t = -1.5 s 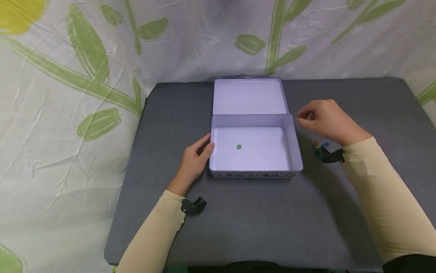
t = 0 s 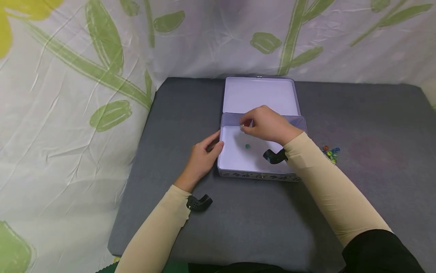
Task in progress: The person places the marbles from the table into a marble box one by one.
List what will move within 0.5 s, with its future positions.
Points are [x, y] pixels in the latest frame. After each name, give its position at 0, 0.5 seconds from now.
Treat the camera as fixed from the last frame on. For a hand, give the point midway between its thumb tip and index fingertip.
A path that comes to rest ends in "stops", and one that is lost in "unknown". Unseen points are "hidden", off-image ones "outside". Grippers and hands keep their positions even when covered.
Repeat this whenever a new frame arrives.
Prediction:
yellow glass marble: [242, 127] [238, 136]
right hand: [238, 128] [234, 136]

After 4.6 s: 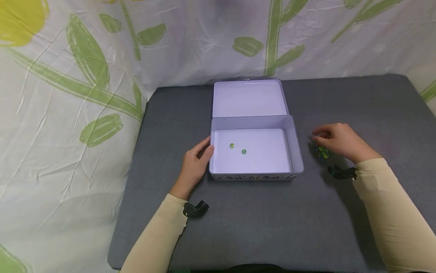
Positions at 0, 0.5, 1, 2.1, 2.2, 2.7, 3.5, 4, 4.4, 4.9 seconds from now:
red glass marble: [316, 143] [316, 143] [315, 141] [295, 120] [293, 118] [275, 114] [242, 118] [226, 128] [226, 135] [234, 143]
right hand: [308, 137] [310, 142] [310, 142] [290, 121] [288, 119] [271, 116] [238, 121] [222, 130] [223, 138] [230, 145]

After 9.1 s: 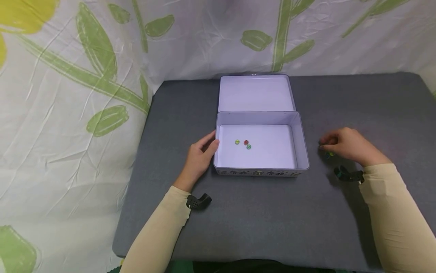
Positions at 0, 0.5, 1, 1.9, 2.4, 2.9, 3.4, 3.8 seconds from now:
blue glass marble: [322, 146] [320, 145] [317, 136] [288, 119] [267, 120] [246, 124] [238, 132] [239, 136]
right hand: [315, 146] [315, 146] [311, 137] [284, 122] [263, 123] [243, 127] [235, 133] [236, 137]

